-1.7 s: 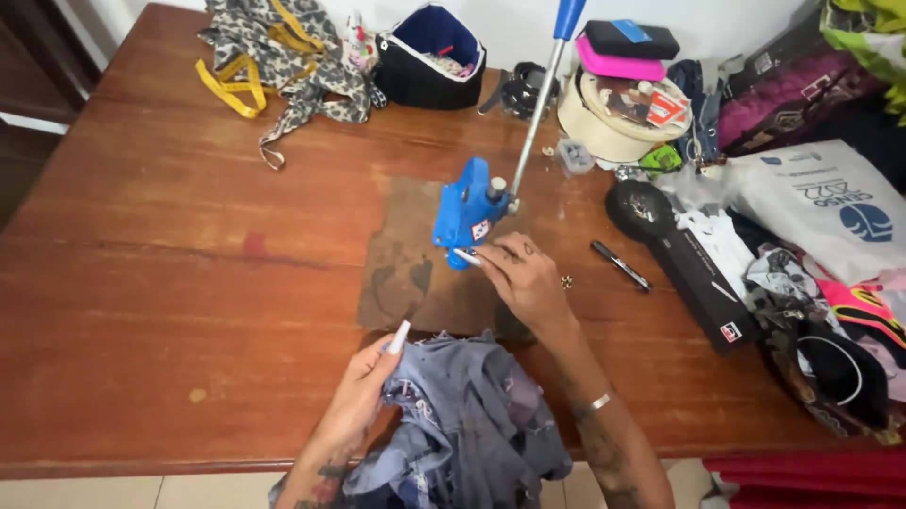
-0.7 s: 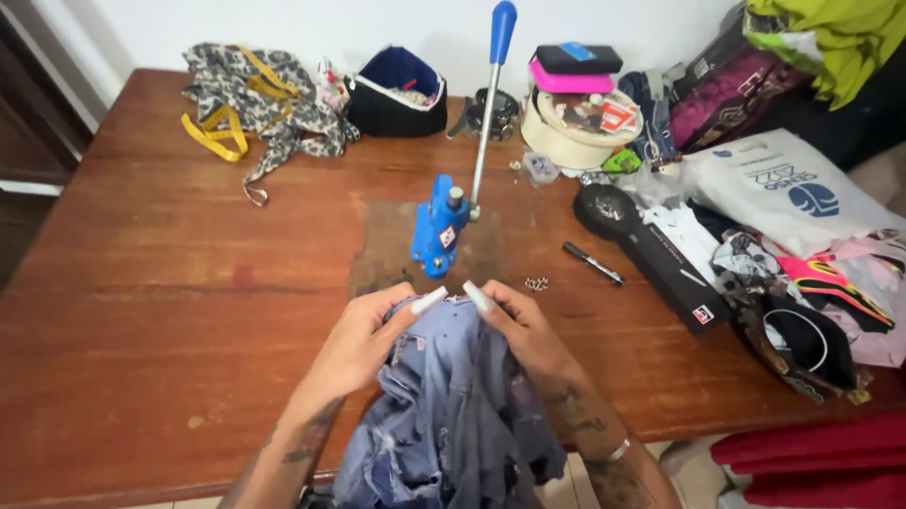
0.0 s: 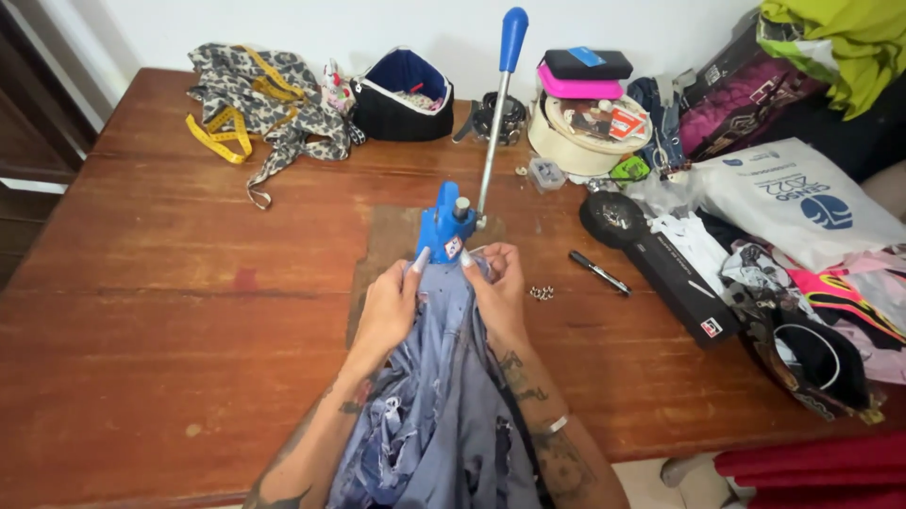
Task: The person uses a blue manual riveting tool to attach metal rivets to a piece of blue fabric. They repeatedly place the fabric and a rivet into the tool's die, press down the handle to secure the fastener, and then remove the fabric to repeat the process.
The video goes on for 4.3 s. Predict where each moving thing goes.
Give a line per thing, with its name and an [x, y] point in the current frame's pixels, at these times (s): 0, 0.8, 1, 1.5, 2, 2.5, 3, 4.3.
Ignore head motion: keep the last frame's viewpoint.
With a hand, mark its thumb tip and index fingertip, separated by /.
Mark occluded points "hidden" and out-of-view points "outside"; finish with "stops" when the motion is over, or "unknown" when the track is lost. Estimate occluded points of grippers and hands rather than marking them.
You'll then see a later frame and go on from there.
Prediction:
blue denim garment: [439, 393] [437, 390] [435, 396] [432, 395] [431, 394] [431, 399] [436, 399] [413, 397]
rivet press lever with blue grip: [498, 107] [498, 107] [498, 107] [498, 107] [498, 107] [498, 107] [498, 107] [463, 325]
left hand: [416, 267]/[416, 289] [416, 266]/[410, 284] [417, 269]/[413, 285] [414, 276]/[410, 287] [405, 292]/[430, 256] [417, 311]/[448, 280] [412, 312]/[444, 282] [404, 314]/[444, 283]
right hand: [466, 259]/[487, 250] [457, 258]/[481, 250] [455, 259]/[479, 250] [457, 260]/[481, 253] [452, 261]/[474, 253] [455, 263]/[474, 253] [569, 184]/[556, 178] [440, 466]/[444, 416]

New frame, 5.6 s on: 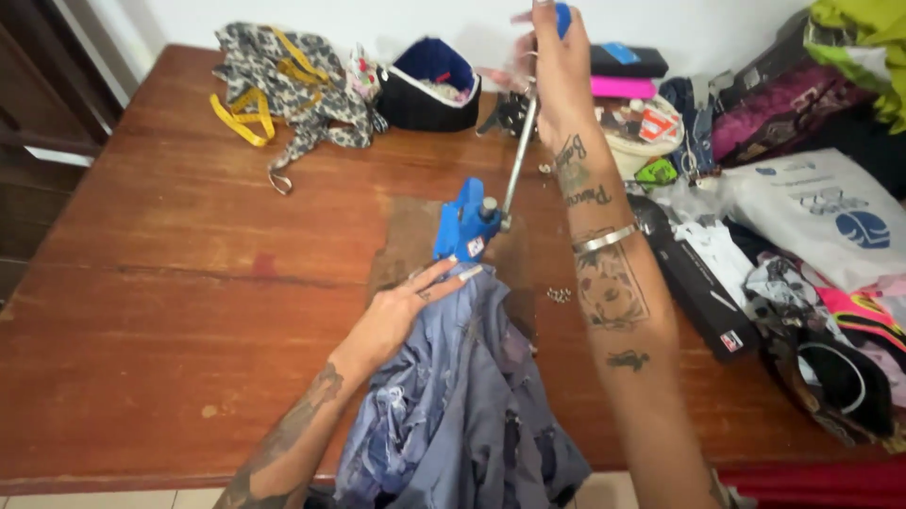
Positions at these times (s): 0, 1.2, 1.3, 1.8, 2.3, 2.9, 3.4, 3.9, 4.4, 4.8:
blue denim garment: [456, 396] [442, 430] [442, 439] [448, 436] [450, 435] [458, 435] [455, 436] [461, 438] stops
left hand: [435, 298]/[468, 280] [398, 312]/[406, 326] [399, 320]/[408, 335] [392, 317]/[401, 335] [372, 324]/[381, 337] [365, 320]/[374, 338] [370, 322]/[379, 339] [371, 323]/[381, 341] [369, 324]/[379, 340] [375, 325]/[379, 347]
right hand: outside/[525, 14] [499, 311]/[498, 310] [504, 317]/[502, 314] [502, 331]/[502, 329] [569, 308]/[573, 303] [569, 288]/[591, 288] [575, 283]/[586, 285] [554, 350]/[574, 341] [572, 309]/[587, 304] [594, 277]/[610, 276]

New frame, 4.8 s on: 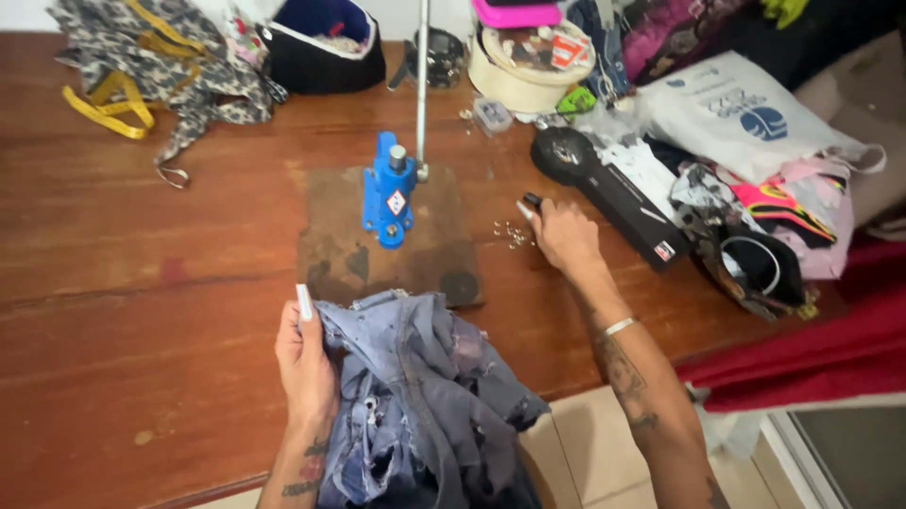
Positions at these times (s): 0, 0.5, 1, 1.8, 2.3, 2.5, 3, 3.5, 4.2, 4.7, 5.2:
blue denim garment: [428, 399] [415, 398] [410, 403] [412, 403] [407, 405] [407, 403] [405, 399] [406, 405] [405, 397] [396, 374] [395, 362]
small metal rivet: hidden [437, 230] [386, 229] [391, 232] [385, 226] [388, 225] [387, 229] [386, 234] [386, 243] hidden hidden
left hand: [309, 306]/[318, 329] [308, 305]/[325, 319] [311, 305]/[327, 319] [311, 306]/[326, 322] [309, 305]/[324, 319] [310, 306]/[325, 320] [310, 306]/[326, 321] [313, 308]/[328, 322] [358, 267]/[362, 280] [343, 231]/[353, 240] [336, 214]/[345, 226]
right hand: [531, 214]/[546, 211] [438, 233]/[444, 226] [396, 233]/[393, 228] [452, 228]/[449, 212] [387, 233]/[388, 222] [389, 229]/[395, 223] [401, 230]/[402, 218] [403, 243]/[404, 215] [452, 263]/[451, 265] [423, 218]/[440, 211] [403, 203]/[431, 206]

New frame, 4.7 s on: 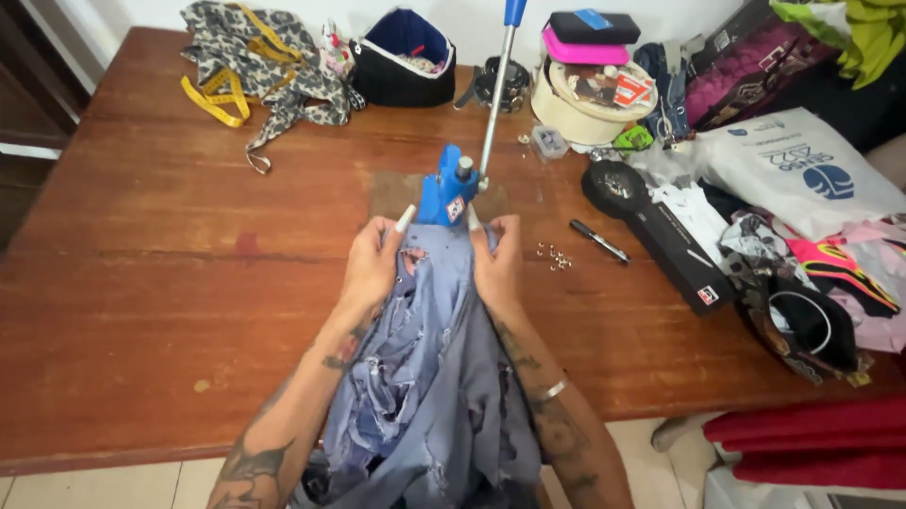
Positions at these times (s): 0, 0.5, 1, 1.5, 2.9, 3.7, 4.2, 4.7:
blue denim garment: [432, 368] [432, 356] [432, 362] [437, 358] [447, 361] [412, 369] [408, 383] [451, 368]
rivet press lever with blue grip: [501, 76] [501, 76] [501, 76] [501, 76] [505, 76] [465, 280] [466, 271] [500, 79]
left hand: [405, 227]/[412, 237] [399, 212]/[405, 225] [407, 221]/[403, 227] [412, 242]/[412, 198] [451, 243]/[452, 234] [447, 241]/[445, 236] [446, 245]/[444, 235] [454, 249]/[448, 231]
right hand: [477, 227]/[494, 223] [461, 210]/[486, 216] [462, 217]/[486, 219] [463, 220]/[488, 221] outside [440, 368]/[454, 377] [432, 357]/[461, 361] outside

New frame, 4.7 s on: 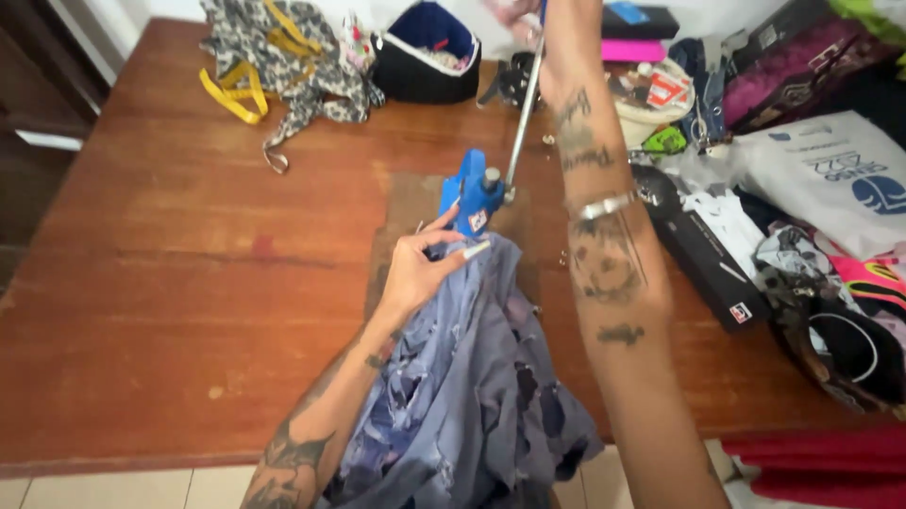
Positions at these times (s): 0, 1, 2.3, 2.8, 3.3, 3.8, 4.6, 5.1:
blue denim garment: [464, 382] [446, 378] outside outside outside [503, 479] [469, 430] [467, 423]
left hand: [471, 256]/[466, 237] [428, 215]/[427, 205] outside outside/[478, 451] [450, 417]/[441, 424] [456, 383]/[444, 413] [394, 355]/[404, 359] [402, 352]/[415, 357]
right hand: outside [502, 234]/[505, 231] [549, 478]/[556, 461] [598, 417]/[573, 411] [507, 388]/[493, 388] [547, 318]/[560, 331] [610, 267]/[624, 274] [591, 265]/[609, 268]

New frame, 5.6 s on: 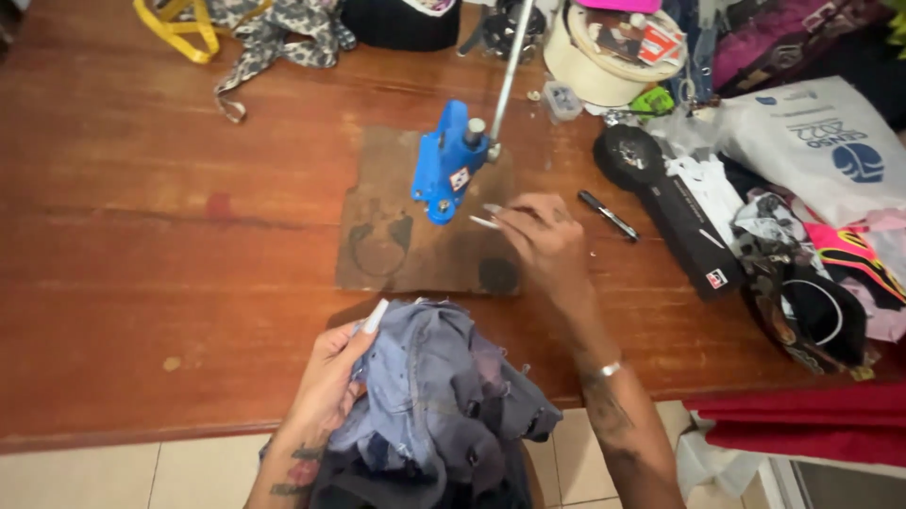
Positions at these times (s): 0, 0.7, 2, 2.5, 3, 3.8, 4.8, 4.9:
blue denim garment: [436, 399] [426, 405] [435, 372] [431, 353] [430, 343] [429, 342] [413, 351] [412, 353]
small metal rivet: [490, 218] [438, 203] [444, 208] hidden hidden hidden hidden hidden
left hand: [376, 324]/[379, 343] [375, 324]/[378, 347] [423, 227]/[422, 251] [414, 174]/[409, 201] [416, 177]/[402, 177] [412, 190]/[402, 191] [406, 236]/[447, 221] [405, 236]/[445, 223]
right hand: [499, 217]/[499, 214] [451, 208]/[447, 197] [472, 233]/[489, 207] [460, 178]/[487, 147] [452, 174]/[490, 148] [456, 180]/[487, 154] [451, 185]/[470, 174] [451, 186]/[469, 176]

